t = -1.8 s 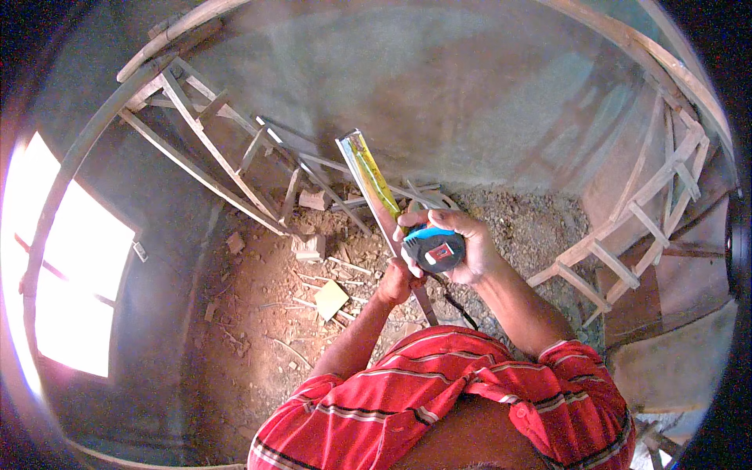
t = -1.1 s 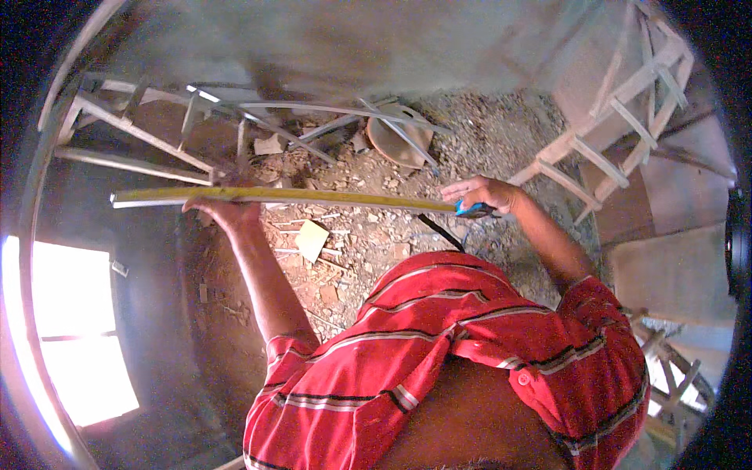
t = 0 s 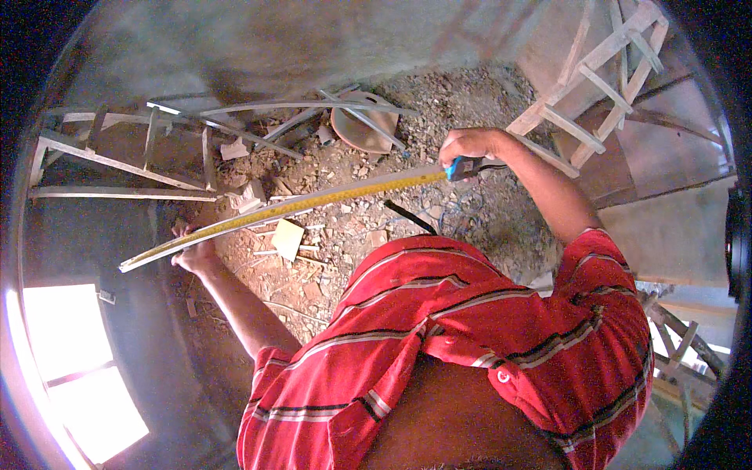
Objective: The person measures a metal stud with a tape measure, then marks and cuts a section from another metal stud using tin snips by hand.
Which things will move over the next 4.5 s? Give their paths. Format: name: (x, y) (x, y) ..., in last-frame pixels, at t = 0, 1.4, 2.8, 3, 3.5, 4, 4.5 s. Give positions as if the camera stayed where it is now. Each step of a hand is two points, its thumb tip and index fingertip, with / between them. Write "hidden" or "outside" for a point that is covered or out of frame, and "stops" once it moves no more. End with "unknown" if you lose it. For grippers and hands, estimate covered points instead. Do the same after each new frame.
silver metal stud: (288, 202) (323, 203) (339, 215) (346, 190) (387, 171) (432, 178) (499, 167)
blue and black tape measure: (464, 168) (478, 161) (478, 172) (487, 137) (481, 92) (479, 75) (561, 57)
left hand: (166, 260)/(175, 229) (204, 255)/(213, 240) (229, 257)/(238, 241) (250, 230)/(257, 221) (302, 245)/(322, 239) (333, 229)/(376, 244) (388, 181)/(389, 183)
right hand: (446, 167)/(449, 172) (472, 177)/(470, 169) (478, 174)/(482, 170) (495, 140)/(498, 135) (508, 78)/(508, 75) (511, 50)/(506, 38) (608, 50)/(577, 27)

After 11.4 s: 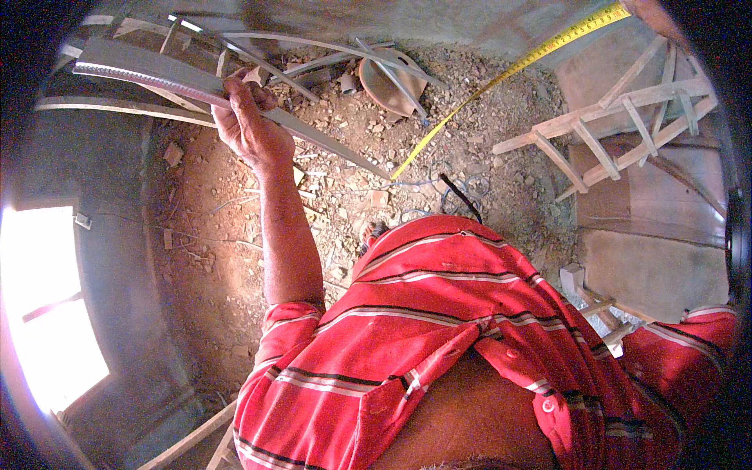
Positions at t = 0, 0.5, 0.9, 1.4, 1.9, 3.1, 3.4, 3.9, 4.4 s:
silver metal stud: (276, 115) (278, 116) (280, 124) (274, 134) (250, 146) (322, 160) (327, 161) (337, 157) (340, 157)
blue and black tape measure: hidden hidden hidden (598, 65) (558, 99) (509, 152) (519, 161) (522, 169) (520, 178)
left hand: (228, 83)/(243, 75) (231, 84)/(244, 75) (242, 90)/(254, 79) (234, 100)/(246, 89) (178, 127)/(191, 114) (143, 173)/(121, 178) (127, 168)/(127, 165) (105, 175)/(124, 150) (128, 137)/(123, 135)

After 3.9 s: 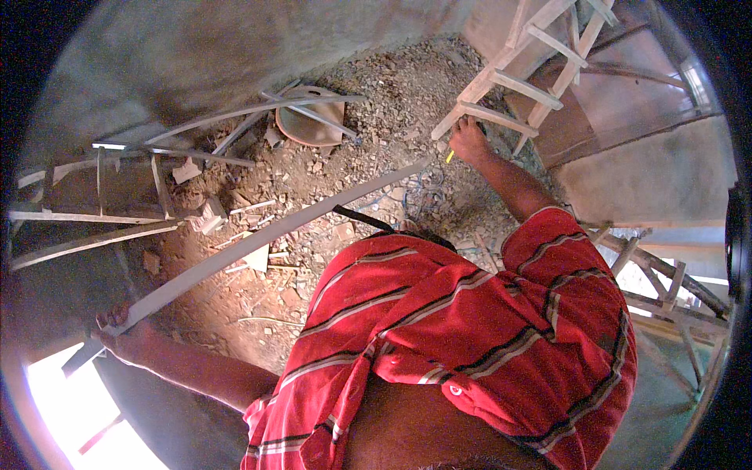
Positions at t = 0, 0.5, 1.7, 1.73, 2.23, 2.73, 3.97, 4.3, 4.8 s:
silver metal stud: (259, 239) (265, 235) (267, 240) (266, 242) (244, 227) (221, 230) (168, 201) (270, 129) (295, 188)
blue and black tape measure: (452, 153) (455, 161) (475, 147) (475, 147) (458, 151) (445, 149) (402, 156) (350, 172) (368, 134)
left hand: (97, 330)/(101, 307) (99, 297)/(95, 293) (102, 288)/(91, 289) (103, 289)/(91, 289) (88, 275)/(92, 260) (72, 276)/(82, 269) (171, 183)/(168, 177) (283, 156)/(261, 140) (301, 199)/(288, 190)
right hand: (460, 142)/(463, 136) (464, 151)/(466, 148) (459, 164)/(462, 159) (458, 164)/(461, 159) (441, 168)/(444, 164) (434, 162)/(437, 158) (394, 165)/(395, 153) (338, 168)/(324, 157) (361, 111)/(344, 104)

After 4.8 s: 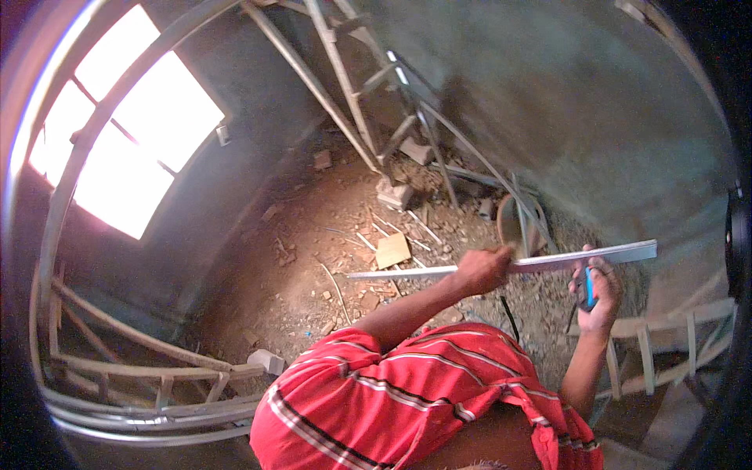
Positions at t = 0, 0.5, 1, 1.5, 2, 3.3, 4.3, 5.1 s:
silver metal stud: (517, 266) (464, 216) (428, 223) (471, 214) (493, 225) (486, 208) (509, 210) (492, 206)
blue and black tape measure: (586, 289) (607, 323) (567, 345) (544, 272) (526, 271) (548, 307) (568, 218) (542, 212)
left hand: (503, 273)/(502, 259) (441, 215)/(435, 213) (409, 197)/(418, 211) (502, 254)/(503, 255) (505, 282)/(513, 270) (512, 248)/(512, 247) (509, 270)/(522, 277) (492, 236)/(515, 251)
right hand: (597, 275)/(592, 261) (625, 308)/(621, 292) (577, 334)/(576, 331) (533, 283)/(540, 257) (516, 281)/(525, 252) (537, 309)/(539, 300) (586, 193)/(556, 174) (548, 193)/(532, 176)

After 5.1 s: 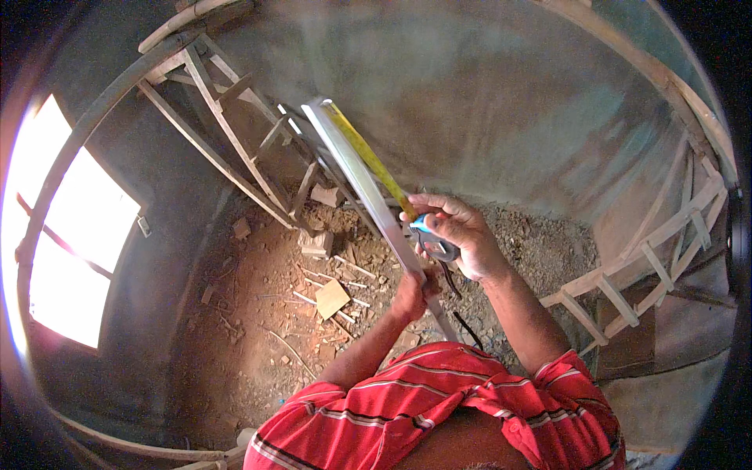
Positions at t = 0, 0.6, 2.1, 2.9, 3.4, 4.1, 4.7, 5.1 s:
silver metal stud: (397, 239) (370, 250) (404, 240) (390, 235) (389, 240) (396, 249) (399, 250) (386, 249)
blue and black tape measure: (435, 239) (451, 267) (462, 258) (431, 265) (423, 273) (433, 276) (436, 272) (428, 275)
left hand: (404, 269)/(435, 271) (409, 266)/(415, 268) (421, 286)/(449, 293) (431, 290)/(451, 295) (408, 293)/(442, 296) (426, 299)/(434, 291) (430, 294)/(439, 300) (411, 276)/(431, 283)
right hand: (434, 219)/(416, 206) (449, 267)/(440, 242) (477, 218)/(436, 227) (440, 219)/(400, 233) (435, 234)/(400, 244) (443, 233)/(404, 247) (448, 223)/(406, 245) (438, 243)/(410, 246)

